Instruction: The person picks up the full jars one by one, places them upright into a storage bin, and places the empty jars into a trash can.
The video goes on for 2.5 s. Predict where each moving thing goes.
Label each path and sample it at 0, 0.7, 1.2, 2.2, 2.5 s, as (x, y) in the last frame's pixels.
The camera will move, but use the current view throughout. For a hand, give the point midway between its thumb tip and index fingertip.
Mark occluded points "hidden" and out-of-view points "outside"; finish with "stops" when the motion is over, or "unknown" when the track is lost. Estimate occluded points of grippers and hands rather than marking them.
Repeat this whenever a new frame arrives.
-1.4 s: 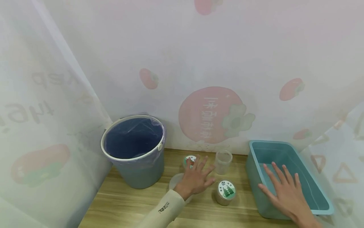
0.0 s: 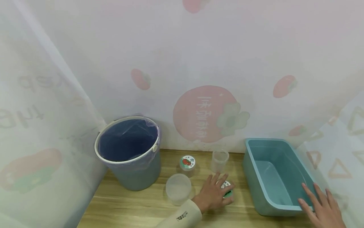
filled jar with green tree lid: (226, 193) (227, 191) (226, 190) (249, 158) (264, 155)
left hand: (227, 190) (226, 192) (225, 191) (250, 160) (264, 157)
right hand: (292, 188) (292, 191) (292, 195) stops

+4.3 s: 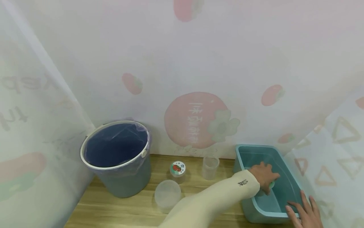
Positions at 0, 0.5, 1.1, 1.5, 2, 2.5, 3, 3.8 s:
filled jar with green tree lid: (271, 184) (260, 178) (247, 171) stops
left hand: (265, 186) (263, 187) (265, 187) (263, 187) (254, 187) (233, 181) (213, 183) (194, 177)

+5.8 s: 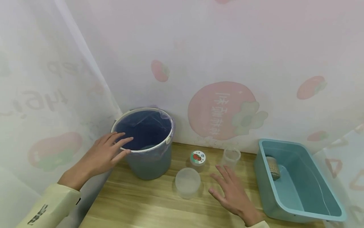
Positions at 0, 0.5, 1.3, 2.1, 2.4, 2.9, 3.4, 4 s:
wide translucent empty jar: (188, 183) (188, 183) (188, 183) (186, 182) (188, 182) (190, 177) (190, 164) (178, 140)

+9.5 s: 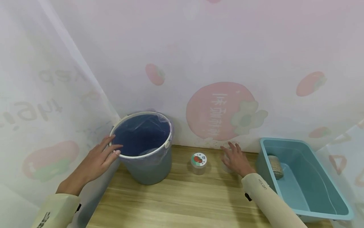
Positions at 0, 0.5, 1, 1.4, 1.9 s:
small clear empty jar: (229, 163) (229, 163) (224, 162) (216, 160) (202, 152)
right hand: (215, 152) (216, 152) (211, 150) (204, 148) (192, 142)

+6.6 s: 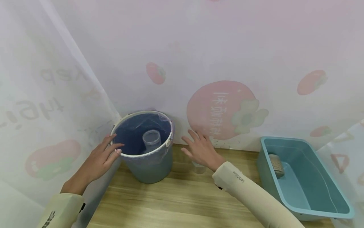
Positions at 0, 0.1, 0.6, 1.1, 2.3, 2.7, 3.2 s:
small jar with red and green picture lid: (199, 167) (199, 167) (199, 167) (199, 167) (198, 160) (198, 159) (200, 154)

